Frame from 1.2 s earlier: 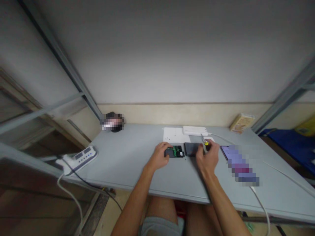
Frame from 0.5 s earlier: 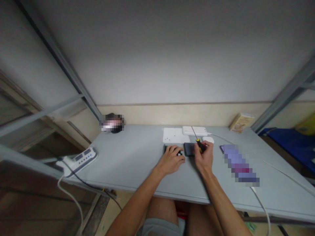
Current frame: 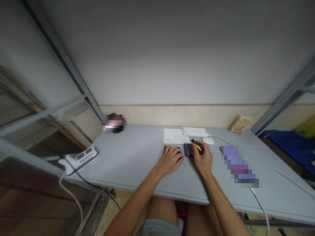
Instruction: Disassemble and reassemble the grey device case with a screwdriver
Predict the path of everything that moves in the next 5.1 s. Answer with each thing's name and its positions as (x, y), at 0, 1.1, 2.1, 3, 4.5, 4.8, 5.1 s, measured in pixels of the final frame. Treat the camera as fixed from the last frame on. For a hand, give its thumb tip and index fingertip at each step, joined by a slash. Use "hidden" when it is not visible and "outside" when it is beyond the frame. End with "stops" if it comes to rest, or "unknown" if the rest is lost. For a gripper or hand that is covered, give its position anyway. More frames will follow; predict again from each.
black and yellow screwdriver: (194, 142) (200, 151) (195, 150) (202, 147) (209, 148) (205, 150) (183, 151)
grey case cover with red lettering: (190, 150) (190, 150) (190, 150) (190, 150) (201, 150) (200, 150) (204, 152)
left hand: (183, 158)/(183, 158) (181, 160)/(181, 149) (178, 152)/(176, 142) (179, 154)/(178, 144) (178, 137)/(179, 138) (171, 159)/(171, 145) (169, 159)/(169, 145)
right hand: (194, 144)/(195, 142) (202, 144)/(204, 147) (197, 144)/(199, 147) (205, 141)/(206, 144) (211, 142)/(211, 145) (205, 147)/(205, 147) (175, 154)/(172, 147)

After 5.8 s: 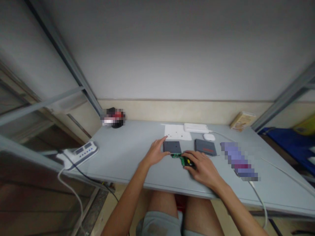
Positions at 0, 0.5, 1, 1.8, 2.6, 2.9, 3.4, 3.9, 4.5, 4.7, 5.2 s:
black and yellow screwdriver: (196, 163) (204, 156) (201, 156) (203, 156) stops
grey case cover with red lettering: (206, 147) (200, 148) (193, 146) stops
right hand: (188, 166)/(182, 155) (198, 155)/(194, 149) (191, 153)/(189, 149) (195, 154)/(192, 150) (197, 157)/(192, 150) (197, 156)/(192, 149) (198, 156)/(193, 149) (198, 156)/(193, 150) (198, 156)/(193, 149) (198, 156)/(193, 149) (197, 157)/(191, 151)

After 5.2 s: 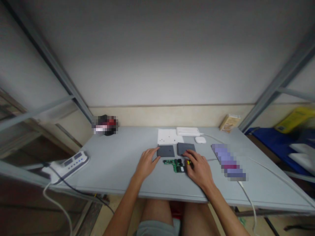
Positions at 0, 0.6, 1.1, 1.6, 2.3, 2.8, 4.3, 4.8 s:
black and yellow screwdriver: (195, 161) (189, 166) (191, 167) (183, 161) (183, 162) stops
green circuit board: (176, 165) (176, 166) (176, 165) (171, 158) stops
grey case base plate: (165, 151) (165, 152) (166, 153) (166, 158) (165, 160) stops
right hand: (189, 161)/(183, 155) (177, 174)/(177, 163) (179, 171)/(179, 164) (171, 164)/(173, 160) (170, 165)/(172, 160) (170, 168)/(171, 163) (169, 167)/(172, 161) (169, 170)/(172, 161)

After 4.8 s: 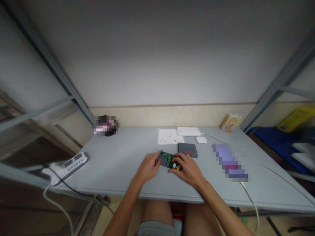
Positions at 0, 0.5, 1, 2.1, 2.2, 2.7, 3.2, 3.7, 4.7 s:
black and yellow screwdriver: (183, 165) (184, 164) (190, 158) (193, 156) (192, 151) (189, 138) stops
green circuit board: (170, 160) (170, 160) (172, 162) (174, 153) stops
grey case base plate: (167, 161) (166, 160) (169, 163) (171, 154) stops
left hand: (160, 160)/(162, 151) (164, 163)/(163, 149) (175, 175)/(177, 154) (177, 160)/(177, 147) (178, 160)/(177, 148) stops
right hand: (170, 170)/(173, 162) (170, 168)/(171, 161) (179, 158)/(178, 153) (187, 153)/(186, 150) (187, 147)/(187, 143) (189, 137)/(190, 136) (189, 136)/(190, 136) (192, 136)/(192, 136) (193, 135)/(194, 136)

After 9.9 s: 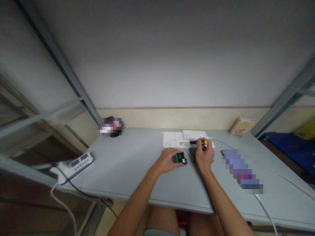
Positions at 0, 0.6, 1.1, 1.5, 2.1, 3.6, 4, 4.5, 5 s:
left hand: (184, 165)/(183, 154) (184, 164)/(182, 153) (174, 149)/(174, 146) (174, 149)/(176, 150) (173, 149)/(174, 151) (184, 165)/(183, 153) (184, 163)/(182, 152) (179, 154)/(180, 155) (180, 155)/(180, 156)
right hand: (198, 139)/(199, 139) (197, 139)/(197, 139) (197, 139)/(196, 140) (197, 138)/(196, 140) (198, 138)/(196, 140) (188, 144)/(191, 137) (192, 141)/(195, 137) (197, 139)/(199, 137) (197, 139)/(200, 137)

